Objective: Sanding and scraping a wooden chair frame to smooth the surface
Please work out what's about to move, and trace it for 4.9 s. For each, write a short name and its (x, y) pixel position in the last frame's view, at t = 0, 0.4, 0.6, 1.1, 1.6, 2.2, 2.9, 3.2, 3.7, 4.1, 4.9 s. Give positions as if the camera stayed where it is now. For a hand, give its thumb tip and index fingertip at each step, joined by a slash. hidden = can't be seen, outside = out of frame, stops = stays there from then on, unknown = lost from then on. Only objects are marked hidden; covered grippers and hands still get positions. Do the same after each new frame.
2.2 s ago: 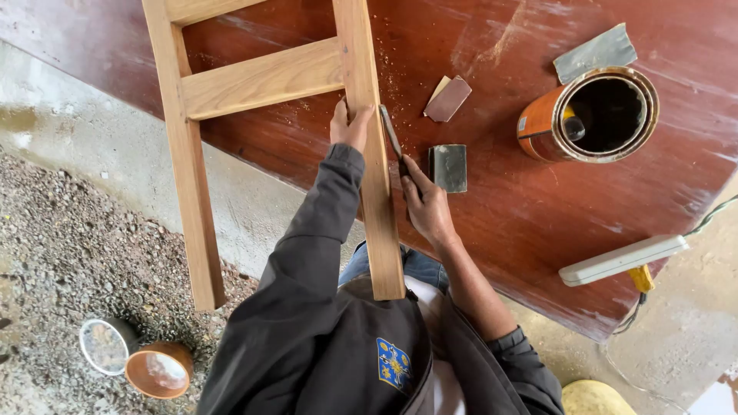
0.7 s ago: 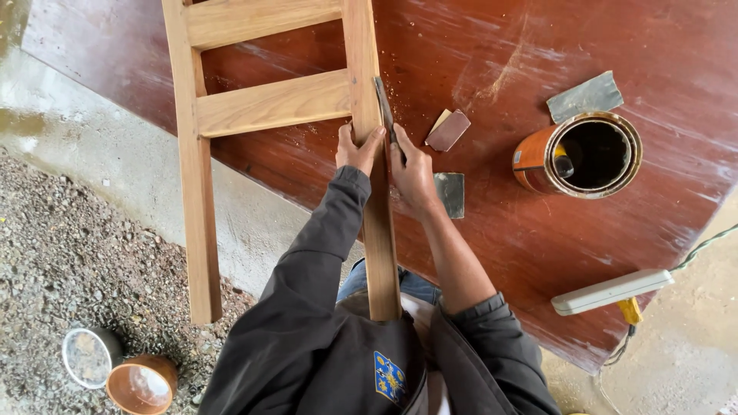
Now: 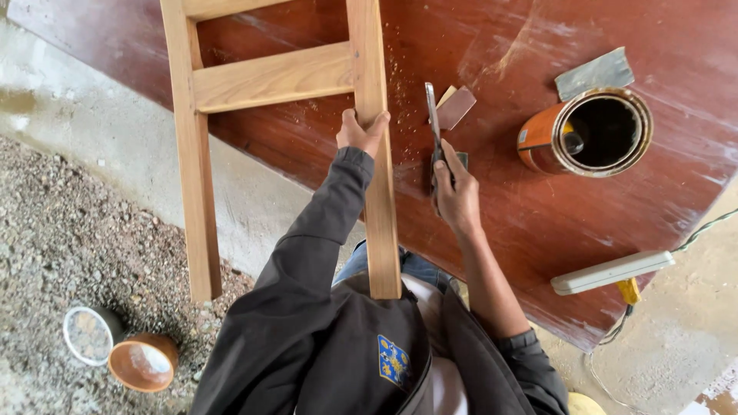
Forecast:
chisel with dark handle: (437, 141) (422, 193) (409, 192) (405, 179) (404, 176) (410, 183) (401, 175) (400, 162) (418, 170) (404, 182) (400, 169)
left hand: (391, 116)/(356, 112) (392, 153)/(358, 141) (397, 153)/(362, 134) (398, 137)/(360, 117) (391, 133)/(360, 124) (388, 117)/(355, 113) (400, 132)/(364, 108) (392, 120)/(362, 110) (390, 117)/(357, 107) (397, 140)/(359, 105) (399, 124)/(361, 105)
right hand: (442, 161)/(442, 143) (427, 219)/(425, 194) (415, 215)/(414, 190) (408, 204)/(408, 179) (407, 199)/(408, 174) (414, 205)/(414, 179) (405, 197)/(404, 173) (403, 185)/(404, 160) (420, 192)/(423, 164) (410, 206)/(409, 181) (404, 191)/(405, 164)

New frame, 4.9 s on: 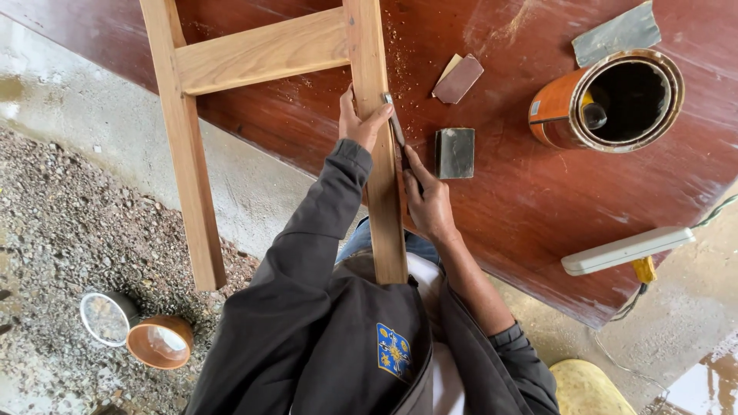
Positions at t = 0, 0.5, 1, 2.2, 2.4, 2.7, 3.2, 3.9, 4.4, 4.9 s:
chisel with dark handle: (402, 149) (404, 137) (405, 110) (407, 148) (405, 141) (406, 133) (421, 116) (443, 155) (446, 176) (421, 168)
left hand: (399, 98)/(358, 79) (397, 91)/(360, 82) (391, 89)/(353, 91) (390, 104)/(363, 82) (388, 96)/(365, 86) (400, 69)/(349, 66) (382, 61)/(359, 84) (403, 103)/(353, 89) (401, 92)/(369, 77) (404, 141)/(365, 90)
right hand: (408, 172)/(407, 143) (409, 163)/(408, 135) (411, 136)/(408, 108) (412, 178)/(413, 147) (410, 169)/(411, 139) (407, 154)/(405, 120) (420, 131)/(425, 101) (447, 177)/(448, 148) (442, 189)/(448, 194) (430, 192)/(426, 165)

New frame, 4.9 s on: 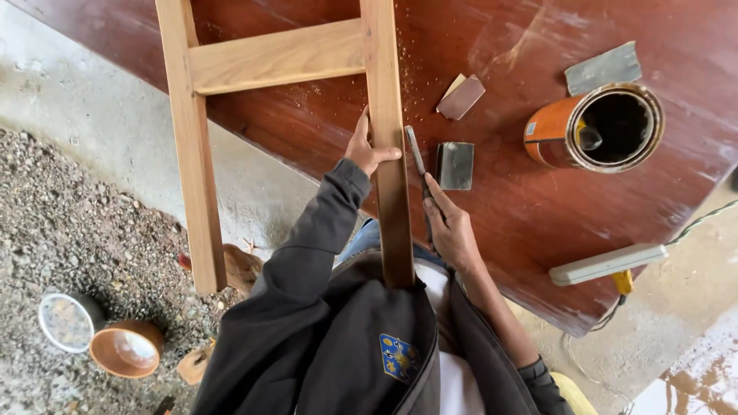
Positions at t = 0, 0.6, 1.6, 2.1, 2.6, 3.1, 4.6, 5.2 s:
chisel with dark handle: (424, 181) (416, 169) (414, 150) (411, 134) (416, 136) (413, 115) (415, 162) (414, 154)
left hand: (407, 154)/(372, 105) (409, 131)/(372, 104) (403, 113)/(358, 103) (395, 92)/(353, 107) (399, 91)/(351, 96) (409, 72)/(369, 100) (401, 124)/(355, 115) (379, 104)/(355, 111)
right hand: (432, 204)/(428, 178) (419, 193)/(419, 165) (416, 175)/(416, 148) (412, 157)/(412, 130) (418, 159)/(418, 132) (417, 138)/(415, 110) (421, 184)/(419, 160) (419, 175)/(418, 150)

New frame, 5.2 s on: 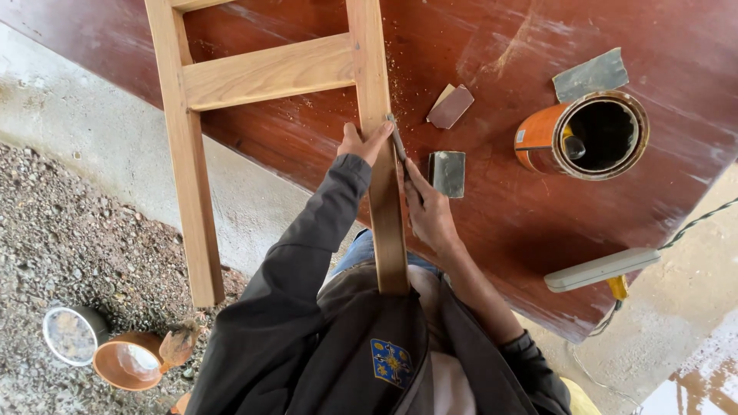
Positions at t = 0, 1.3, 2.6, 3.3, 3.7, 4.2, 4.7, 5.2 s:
chisel with dark handle: (405, 165) (405, 185) (405, 154) (408, 168) (407, 156) (410, 137) (429, 210) (414, 210)
left hand: (369, 116)/(347, 122) (400, 145)/(363, 129) (388, 121)/(346, 122) (401, 118)/(356, 104) (398, 106)/(349, 102) (390, 97)/(342, 100) (395, 174)/(363, 161) (405, 171)/(359, 152)
right hand: (411, 186)/(409, 160) (415, 206)/(411, 183) (408, 170)/(405, 145) (415, 180)/(408, 155) (414, 164)/(410, 140) (409, 149)/(405, 124) (436, 226)/(433, 202) (421, 230)/(417, 205)

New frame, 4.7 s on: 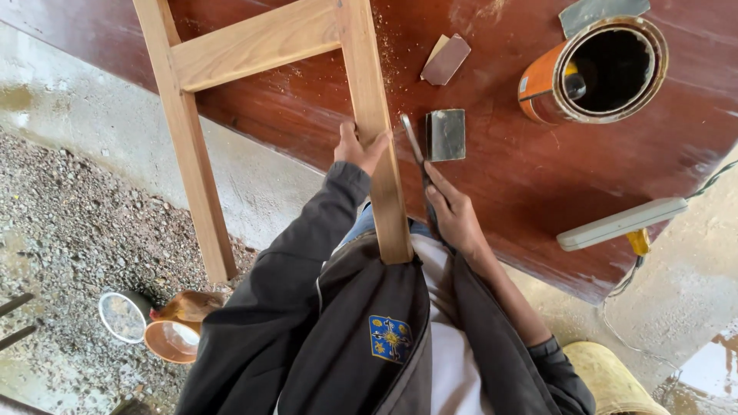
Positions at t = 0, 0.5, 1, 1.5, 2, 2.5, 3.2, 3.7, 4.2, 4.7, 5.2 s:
chisel with dark handle: (423, 172) (408, 174) (405, 150) (401, 139) (401, 142) (399, 131) (429, 183) (411, 184) (408, 164) (408, 159) (402, 131)
left hand: (389, 138)/(357, 128) (396, 133)/(352, 118) (390, 115)/(355, 107) (387, 100)/(339, 101) (386, 102)/(348, 102) (383, 85)/(336, 99) (399, 170)/(365, 157) (398, 152)/(357, 129) (395, 128)/(354, 125) (398, 127)/(359, 123) (382, 91)/(349, 105)
right hand: (431, 188)/(426, 163) (416, 193)/(411, 167) (413, 165)/(407, 142) (408, 156)/(401, 131) (405, 162)/(399, 137) (407, 145)/(401, 120) (433, 214)/(428, 187) (414, 207)/(410, 179) (412, 188)/(407, 161) (409, 186)/(404, 161) (402, 148)/(396, 124)

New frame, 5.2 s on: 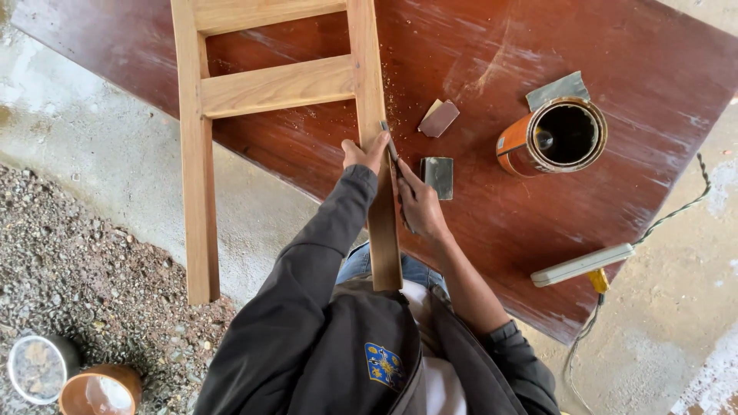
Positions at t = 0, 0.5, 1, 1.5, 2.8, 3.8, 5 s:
wooden chair back frame: (278, 86) (274, 86) (269, 84) (264, 85) (255, 85) (197, 46) (231, 67)
chisel with dark handle: (398, 173) (460, 171) (478, 188) (483, 214) stops
folded maroon sandpaper: (438, 118) (438, 118) (438, 118) (438, 118) (385, 200) (333, 88) hidden
left hand: (390, 132)/(356, 144) (393, 172)/(362, 167) (401, 196)/(367, 184) (390, 180)/(362, 167) (337, 119)/(330, 65) (328, 77)/(345, 75) (336, 105)/(332, 62)
right hand: (403, 181)/(400, 160) (454, 191)/(465, 169) (476, 204)/(483, 185) (434, 110)/(438, 84) (386, 211)/(387, 197) (311, 80)/(327, 63) (348, 102)/(370, 97)

